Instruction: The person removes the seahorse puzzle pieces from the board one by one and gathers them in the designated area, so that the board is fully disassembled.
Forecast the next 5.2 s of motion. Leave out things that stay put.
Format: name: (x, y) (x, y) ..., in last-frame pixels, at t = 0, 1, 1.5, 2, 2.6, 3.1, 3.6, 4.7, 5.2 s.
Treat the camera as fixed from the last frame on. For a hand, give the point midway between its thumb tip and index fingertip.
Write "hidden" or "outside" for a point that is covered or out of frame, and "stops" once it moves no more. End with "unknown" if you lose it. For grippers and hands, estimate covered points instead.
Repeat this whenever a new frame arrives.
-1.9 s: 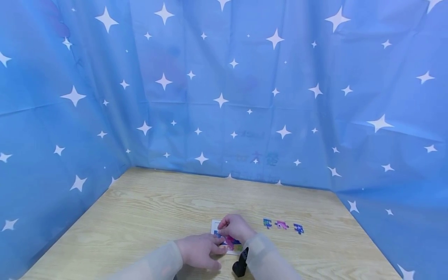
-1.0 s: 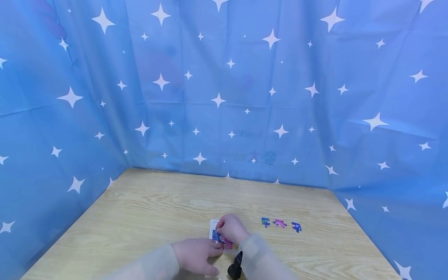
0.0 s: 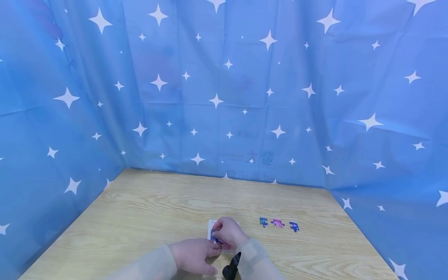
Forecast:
blue and white puzzle piece: (214, 234) (214, 235) (215, 234) (215, 234) (216, 233) (218, 232) (242, 230) (267, 236) (268, 237)
right hand: (218, 234) (219, 233) (220, 232) (220, 232) (221, 230) (225, 229) (249, 228) (275, 235) (269, 230)

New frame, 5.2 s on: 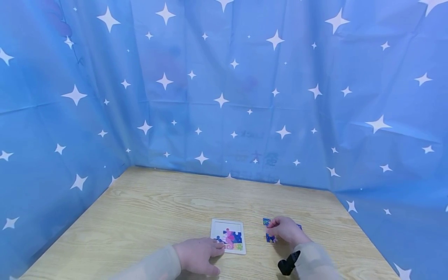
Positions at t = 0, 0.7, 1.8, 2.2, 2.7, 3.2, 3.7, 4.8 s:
right hand: (273, 231) (234, 230) (232, 233) (233, 233) (232, 231) stops

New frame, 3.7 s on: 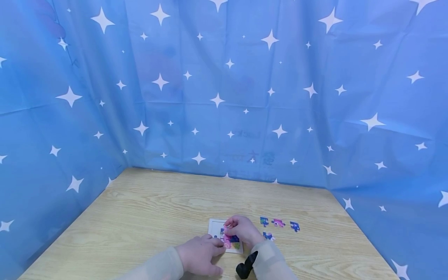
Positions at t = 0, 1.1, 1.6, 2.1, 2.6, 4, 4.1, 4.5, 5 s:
pink puzzle piece: (226, 233) (228, 234) (239, 232) (265, 231) (280, 236) stops
right hand: (230, 230) (232, 229) (244, 227) (269, 227) (286, 231) (285, 229) (280, 227) (261, 223) (239, 229)

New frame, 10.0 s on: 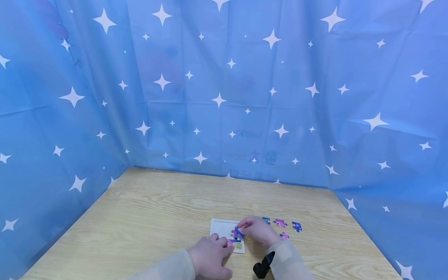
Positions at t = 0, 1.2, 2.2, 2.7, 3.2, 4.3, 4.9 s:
dark blue puzzle piece with pink tab: (238, 233) (287, 234) (302, 242) stops
left hand: (240, 262) (240, 262) (240, 262) (240, 262) (240, 262) (239, 262) (225, 262)
right hand: (245, 230) (294, 232) (308, 239) unknown

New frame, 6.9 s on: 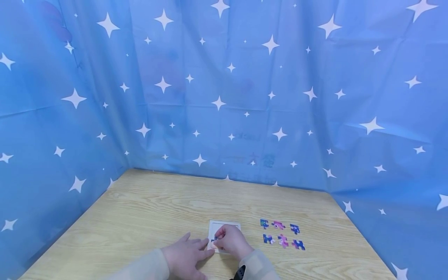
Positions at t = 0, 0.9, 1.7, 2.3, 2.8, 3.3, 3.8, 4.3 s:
peach and blue corner puzzle piece: (215, 243) (215, 243) (215, 243) (215, 243) (215, 243) (217, 243) (221, 242) (237, 244)
right hand: (220, 242) (220, 242) (221, 240) (221, 239) (221, 239) (221, 238) (226, 237) (244, 240)

